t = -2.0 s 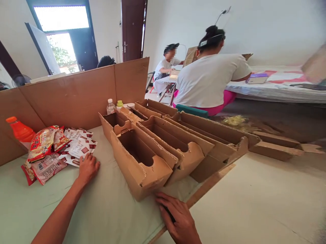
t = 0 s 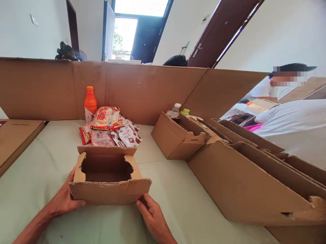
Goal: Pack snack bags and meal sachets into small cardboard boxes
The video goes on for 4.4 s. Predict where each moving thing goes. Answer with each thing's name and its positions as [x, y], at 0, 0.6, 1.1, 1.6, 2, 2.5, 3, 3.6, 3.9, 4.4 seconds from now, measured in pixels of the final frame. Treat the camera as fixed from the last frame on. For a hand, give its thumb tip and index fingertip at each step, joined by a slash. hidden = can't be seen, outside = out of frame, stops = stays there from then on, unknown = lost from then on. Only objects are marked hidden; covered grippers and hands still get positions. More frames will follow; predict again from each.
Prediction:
left hand: [86, 201]/[80, 163] [86, 196]/[79, 161] [85, 196]/[79, 161] [85, 194]/[79, 162] [69, 195]/[66, 170] [79, 179]/[80, 172] [75, 171]/[77, 167] [82, 192]/[84, 178] [80, 193]/[84, 182] [81, 205]/[77, 180]
right hand: [136, 198]/[131, 198] [147, 182]/[142, 180] [134, 164]/[131, 169] [149, 169]/[137, 168] [147, 176]/[137, 168] [145, 176]/[136, 169] [143, 175]/[136, 169] [143, 177]/[139, 166] [155, 172]/[147, 164] [122, 121]/[123, 124]

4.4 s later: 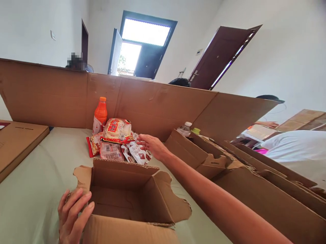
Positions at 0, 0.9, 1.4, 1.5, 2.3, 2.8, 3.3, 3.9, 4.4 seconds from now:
small cardboard box with clear tape: [127, 203] [125, 206] [126, 207] [128, 208] [129, 216] [129, 213] [127, 212] [127, 210] [127, 205]
red and cream rice cracker bag: [118, 131] [200, 193] [203, 211] [208, 187] [125, 193] [115, 197] [113, 197] [111, 195] [126, 197]
left hand: [96, 242]/[93, 205] [92, 229]/[95, 201] [96, 232]/[93, 199] [96, 233]/[93, 199] [97, 231]/[92, 208] [97, 233]/[93, 210] [97, 231]/[94, 209] [95, 229]/[93, 208] [93, 228]/[94, 207]
right hand: [138, 134]/[138, 138] [203, 187]/[211, 195] [201, 196]/[205, 204] [221, 186]/[218, 188] [148, 192]/[138, 195] [137, 201]/[129, 204] [129, 195]/[126, 195] [120, 198]/[116, 200] [192, 208]/[182, 194]

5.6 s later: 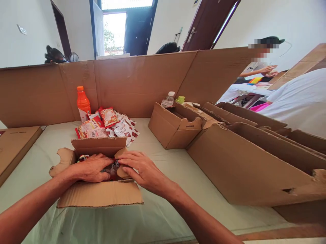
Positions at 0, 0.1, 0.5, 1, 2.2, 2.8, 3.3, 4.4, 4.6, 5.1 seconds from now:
small cardboard box with clear tape: [98, 174] [98, 174] [100, 170] [101, 172] [101, 170] [101, 169] [101, 181] [76, 189] [51, 183] outside
red and cream rice cracker bag: [106, 168] [106, 169] [98, 168] [98, 168] [98, 168] hidden hidden hidden hidden hidden
left hand: [110, 175]/[116, 168] [108, 174]/[116, 167] [57, 171]/[55, 155] [78, 191]/[83, 166] [79, 169]/[77, 147] [79, 169]/[84, 158] [80, 199]/[81, 178] [56, 226]/[51, 202] [34, 214]/[28, 196] outside
right hand: [123, 167]/[116, 165] [122, 168]/[114, 167] [122, 168]/[115, 167] [122, 168]/[115, 168] [123, 183]/[121, 142] [125, 175]/[116, 159] [131, 175]/[119, 161] [101, 181]/[95, 165] [76, 171]/[73, 158] [8, 144]/[9, 140]

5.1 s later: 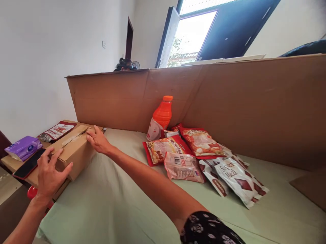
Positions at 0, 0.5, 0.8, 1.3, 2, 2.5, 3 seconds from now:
small cardboard box with clear tape: [75, 149] [91, 127] [95, 122] [102, 119] stops
small brown cardboard box: [312, 186] [312, 186] [312, 186] [312, 186] [312, 186] [308, 197] [176, 220]
left hand: [69, 159]/[62, 149] [89, 132]/[84, 125] [93, 128]/[84, 117] [99, 172]/[98, 165] [166, 223]/[164, 200] [210, 241]/[199, 218] outside
right hand: [87, 134]/[86, 129] [96, 156]/[94, 148] [96, 158]/[94, 153] [101, 198]/[99, 182] outside/[312, 182] outside unknown

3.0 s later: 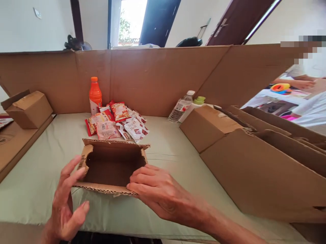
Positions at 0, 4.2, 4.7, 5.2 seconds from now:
small brown cardboard box: [112, 169] [107, 171] [107, 171] [109, 177]
red snack bag with yellow picture: [98, 121] outside [168, 206] [153, 146]
left hand: [86, 196]/[85, 169] outside/[157, 228] outside/[130, 223] [81, 178]/[81, 176]
right hand: [135, 188]/[130, 196] outside/[189, 240] unknown

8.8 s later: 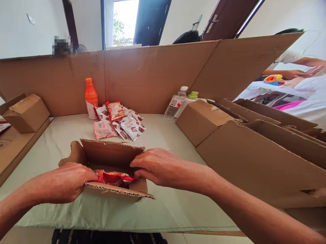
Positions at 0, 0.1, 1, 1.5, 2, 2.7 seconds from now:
small brown cardboard box: [110, 169] [109, 171] [111, 178] [109, 175] [108, 175] [107, 177]
red snack bag with yellow picture: [113, 178] [114, 177] [101, 173] [113, 174] stops
white and brown meal sachet: [132, 127] [132, 127] [132, 127] [130, 125] [138, 130] [157, 144]
right hand: [137, 171]/[138, 174] [139, 169]/[138, 174] [120, 184]/[109, 190] [131, 134]/[131, 127] [148, 138]/[139, 133] [147, 151]/[151, 144]

